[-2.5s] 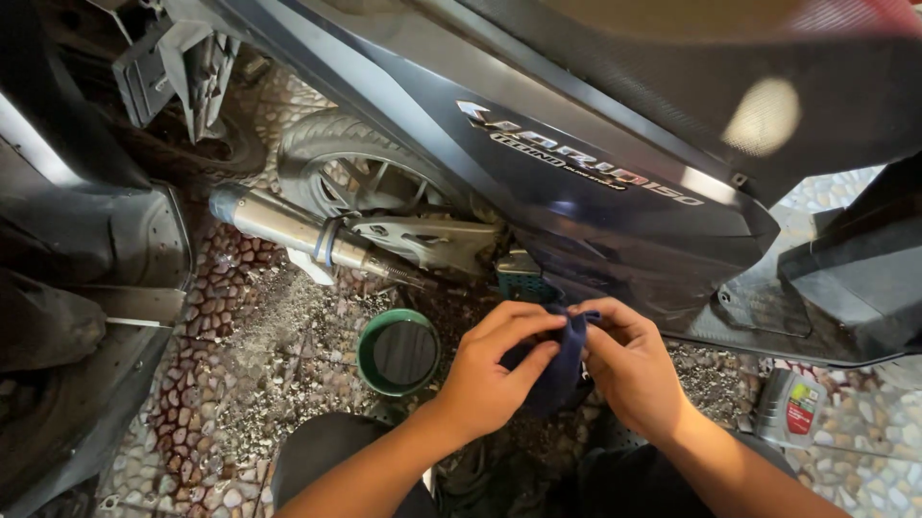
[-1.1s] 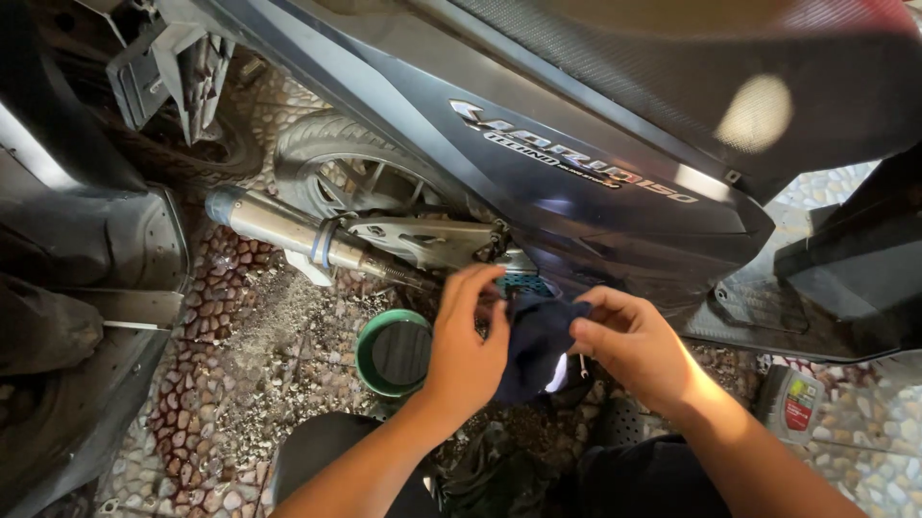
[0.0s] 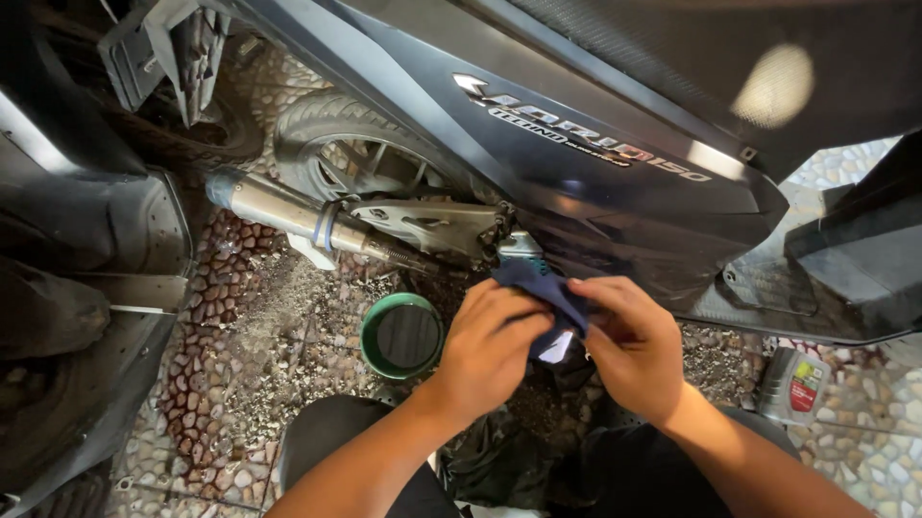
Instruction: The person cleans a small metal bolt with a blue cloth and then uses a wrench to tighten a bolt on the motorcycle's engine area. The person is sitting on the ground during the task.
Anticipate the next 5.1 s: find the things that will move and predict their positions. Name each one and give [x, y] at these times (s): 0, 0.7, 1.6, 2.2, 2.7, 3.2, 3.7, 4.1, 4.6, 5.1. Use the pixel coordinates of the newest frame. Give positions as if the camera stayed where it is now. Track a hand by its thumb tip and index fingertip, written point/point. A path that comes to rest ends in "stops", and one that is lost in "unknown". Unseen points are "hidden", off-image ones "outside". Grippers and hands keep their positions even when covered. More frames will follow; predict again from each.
blue cloth: [547, 305] [550, 329] [559, 314] [561, 317] [561, 326] [598, 391] [612, 389] [538, 400] [506, 397] [506, 397]
small metal bolt: hidden [554, 319] [530, 298] [531, 299] [488, 284] [485, 274] [483, 280] hidden hidden hidden
left hand: [531, 329]/[546, 317] [553, 334]/[554, 304] [521, 309]/[531, 285] [515, 303]/[524, 287] [475, 271]/[488, 268] [486, 285]/[492, 264] [489, 294]/[496, 271] [474, 284]/[478, 281] [460, 284]/[461, 275] [458, 284]/[458, 276]
right hand: [589, 327]/[575, 287] [574, 323]/[571, 297] [596, 299]/[593, 280] [592, 300]/[592, 280] [633, 281]/[623, 275] [567, 350]/[579, 344] [575, 401]/[576, 399] [501, 392]/[514, 400] [579, 346]/[586, 350] [591, 345]/[599, 350]

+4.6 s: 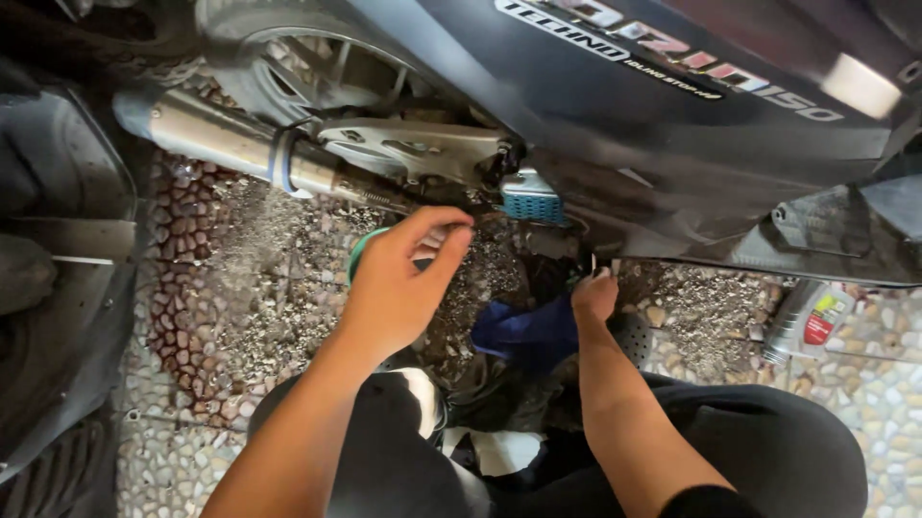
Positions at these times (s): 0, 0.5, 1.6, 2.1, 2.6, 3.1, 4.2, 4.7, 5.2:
metal ring wrench: [594, 269] [601, 271] [509, 307] [499, 479] hidden hidden hidden hidden [291, 443]
left hand: [467, 239]/[467, 223] [464, 237]/[462, 223] [494, 252]/[493, 230] [498, 264]/[496, 232] [528, 303]/[524, 281] [520, 296]/[531, 287] [478, 216]/[489, 200] [470, 217]/[479, 203] [482, 221]/[490, 197]
right hand: [590, 271]/[597, 275] [603, 269]/[610, 273] [517, 306]/[519, 303] [533, 276]/[520, 269] [553, 262]/[542, 252] [553, 284]/[547, 262] [555, 252]/[565, 243] [557, 260]/[563, 256] [522, 242]/[514, 234]

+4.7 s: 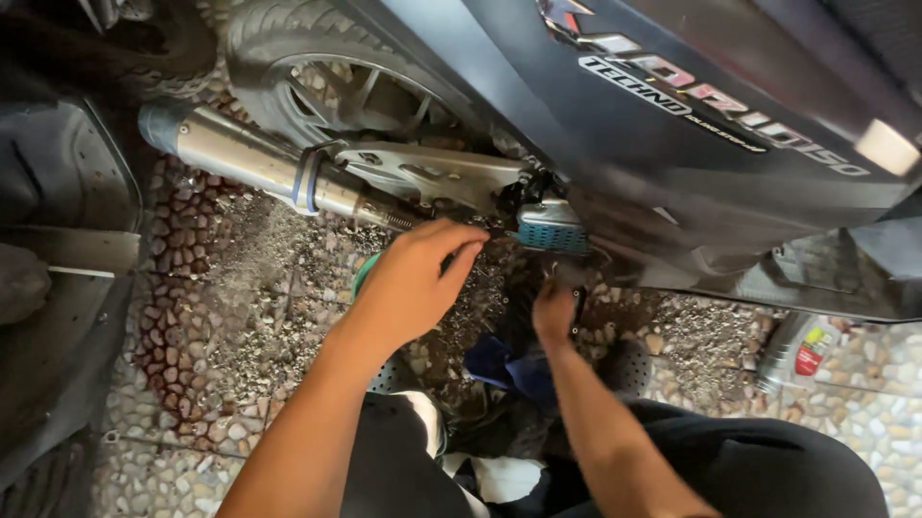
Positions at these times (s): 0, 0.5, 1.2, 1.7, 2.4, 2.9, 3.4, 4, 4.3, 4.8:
metal ring wrench: hidden [518, 285] [520, 285] [535, 266] [544, 263] [539, 257] [519, 243] [489, 225] [491, 205] [507, 189]
left hand: [476, 250]/[483, 236] [488, 255]/[497, 233] [498, 255]/[506, 245] [506, 255]/[516, 238] [457, 195]/[467, 180] [519, 261]/[520, 241] [514, 254]/[514, 247] [472, 235]/[483, 222] [465, 215]/[483, 200] [487, 196]/[501, 184]
right hand: [542, 284]/[548, 280] [520, 272]/[511, 264] [539, 309]/[522, 320] [561, 288]/[547, 283] [534, 286]/[524, 282] [532, 280]/[519, 271] [524, 305]/[532, 292] [529, 284]/[522, 243] [520, 238]/[537, 197] [499, 230]/[533, 195]

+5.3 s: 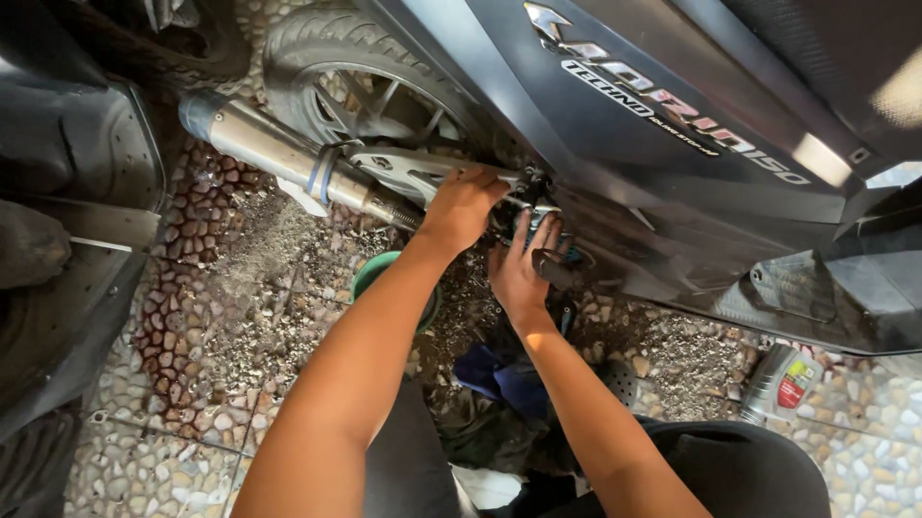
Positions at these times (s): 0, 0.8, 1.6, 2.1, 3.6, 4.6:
left hand: [482, 206]/[503, 188] [503, 206]/[509, 199] [481, 194]/[486, 187] [473, 222]/[474, 224] [486, 196]/[491, 186] [468, 206]/[481, 194]

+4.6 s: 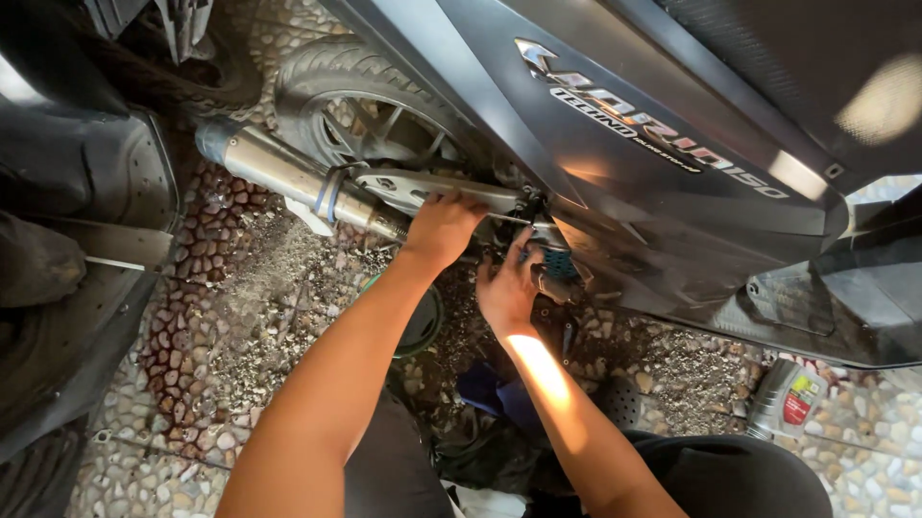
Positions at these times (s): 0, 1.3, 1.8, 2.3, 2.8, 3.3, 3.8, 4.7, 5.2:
left hand: [471, 220]/[483, 209] [458, 219]/[471, 208] [466, 227]/[468, 227] [471, 242]/[475, 244] [469, 218]/[479, 205] [476, 247]/[474, 245] [453, 223]/[465, 211] [471, 243]/[473, 243] [458, 225]/[464, 217]
right hand: [486, 259]/[534, 230] [491, 249]/[522, 223] [484, 251]/[529, 220] [480, 262]/[539, 234] [493, 240]/[504, 230] [484, 260]/[535, 227] [483, 251]/[534, 224] [476, 267]/[529, 225] [479, 253]/[532, 230]

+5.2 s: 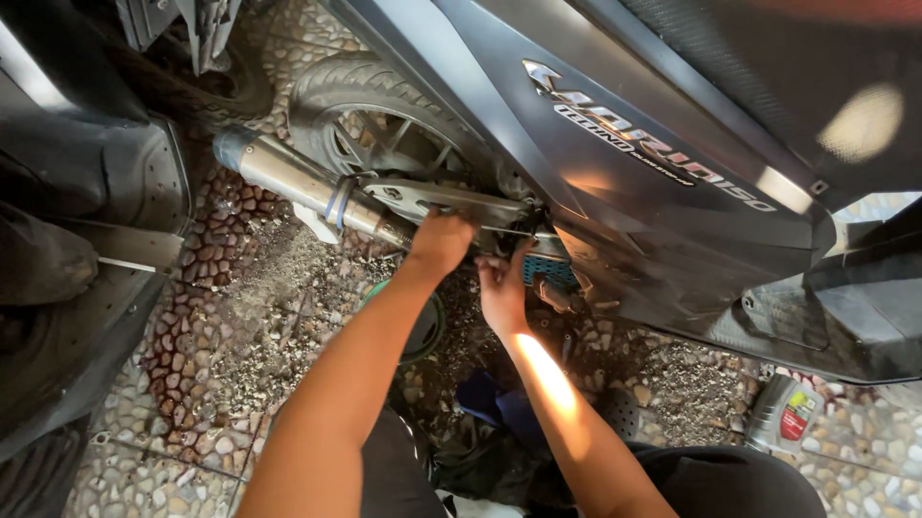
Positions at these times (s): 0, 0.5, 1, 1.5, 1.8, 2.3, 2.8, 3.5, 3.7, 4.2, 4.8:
left hand: [463, 234]/[469, 227] [480, 235]/[500, 214] [477, 224]/[493, 211] [484, 219]/[492, 210] [478, 219]/[498, 207] [491, 209]/[495, 202] [483, 220]/[502, 203] [472, 241]/[473, 240] [469, 229]/[480, 222] [471, 226]/[495, 212] [475, 222]/[483, 211]
right hand: [483, 262]/[535, 241] [494, 253]/[508, 234] [497, 253]/[532, 234] [502, 265]/[534, 235] [497, 267]/[539, 237] [491, 265]/[543, 235] [483, 260]/[539, 236] [513, 260]/[539, 240] [525, 257]/[567, 274] [527, 246]/[552, 266] [532, 241]/[551, 269]

